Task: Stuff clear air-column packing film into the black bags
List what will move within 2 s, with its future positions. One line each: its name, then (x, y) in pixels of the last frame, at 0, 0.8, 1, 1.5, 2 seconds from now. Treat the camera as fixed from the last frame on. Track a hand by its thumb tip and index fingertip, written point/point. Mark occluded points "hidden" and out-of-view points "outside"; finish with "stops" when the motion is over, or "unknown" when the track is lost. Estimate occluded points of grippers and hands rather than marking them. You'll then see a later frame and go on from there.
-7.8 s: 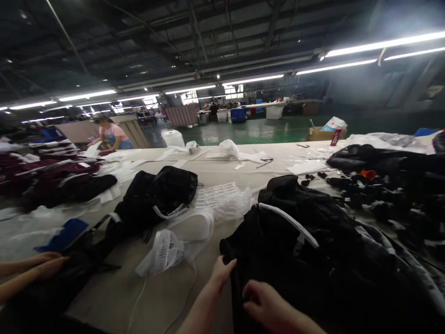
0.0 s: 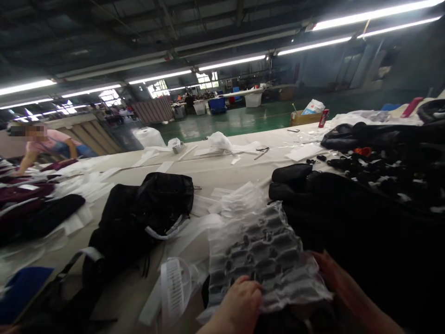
clear air-column packing film: (257, 260) (274, 329) (276, 331) (286, 324) (289, 330)
left hand: (258, 306)/(262, 302) (260, 303)/(246, 271) (246, 303)/(239, 276) outside/(264, 301) (277, 320)/(260, 304)
right hand: (321, 256)/(306, 256) (274, 281)/(273, 283) (276, 291)/(278, 292) (286, 290)/(285, 298) (285, 298)/(284, 298)

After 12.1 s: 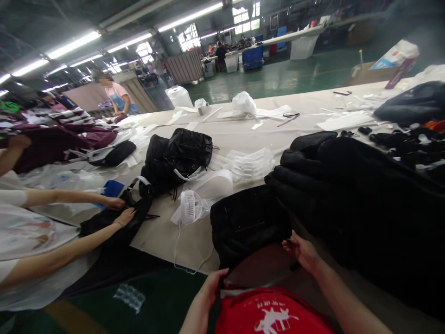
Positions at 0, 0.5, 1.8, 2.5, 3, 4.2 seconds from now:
black bag with white-wrapped handle: (249, 225) (251, 225) (242, 221) (244, 221) (244, 219) (242, 218)
left hand: (226, 267)/(224, 272) (275, 256)/(272, 227) (285, 242)/(286, 219) (263, 247)/(263, 249) (262, 244)/(261, 246) (269, 244)/(266, 246)
right hand: (289, 233)/(292, 243) (282, 264)/(288, 282) (265, 257)/(262, 256) (270, 255)/(266, 258) (279, 255)/(279, 257) (298, 265)/(303, 270)

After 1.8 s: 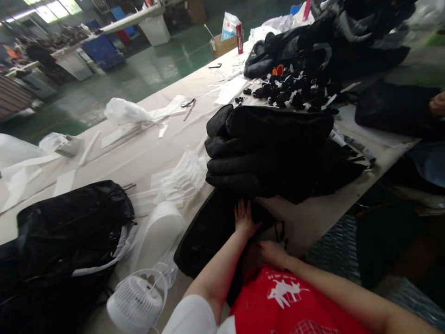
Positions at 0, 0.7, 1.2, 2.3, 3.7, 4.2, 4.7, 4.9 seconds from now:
black bag with white-wrapped handle: (219, 232) (221, 230) (219, 229) (216, 231) (99, 188) (27, 238) stops
black bag with white-wrapped handle: (280, 125) (280, 125) (280, 125) (280, 125) (280, 125) (280, 125) (267, 157) (266, 192)
left hand: (260, 221)/(248, 201) (250, 242)/(251, 243) (248, 243)/(248, 243) (252, 234)/(251, 238) unknown
right hand: (256, 249)/(254, 250) (259, 244)/(258, 248) (264, 235)/(265, 238) (279, 229)/(283, 230) unknown

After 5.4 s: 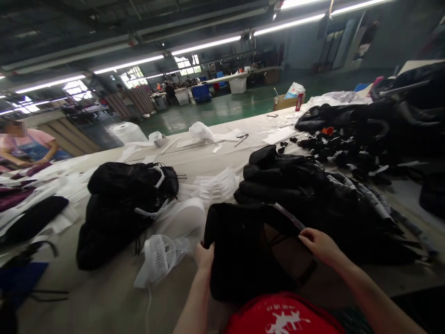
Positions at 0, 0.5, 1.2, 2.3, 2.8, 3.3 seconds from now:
black bag with white-wrapped handle: (247, 250) (247, 243) (244, 253) (229, 258) (226, 251) (218, 251)
bundled black strap with white tie: hidden hidden hidden hidden (265, 263) (219, 252)
left hand: (212, 242)/(204, 240) (269, 257)/(259, 265) (230, 254)/(230, 266) (224, 271)/(225, 283) (234, 264)/(233, 276) (236, 266)/(241, 275)
right hand: (299, 237)/(299, 240) (291, 262)/(290, 264) (253, 259)/(248, 260) (228, 276)/(227, 277) (272, 267)/(269, 259) (231, 264)/(220, 250)

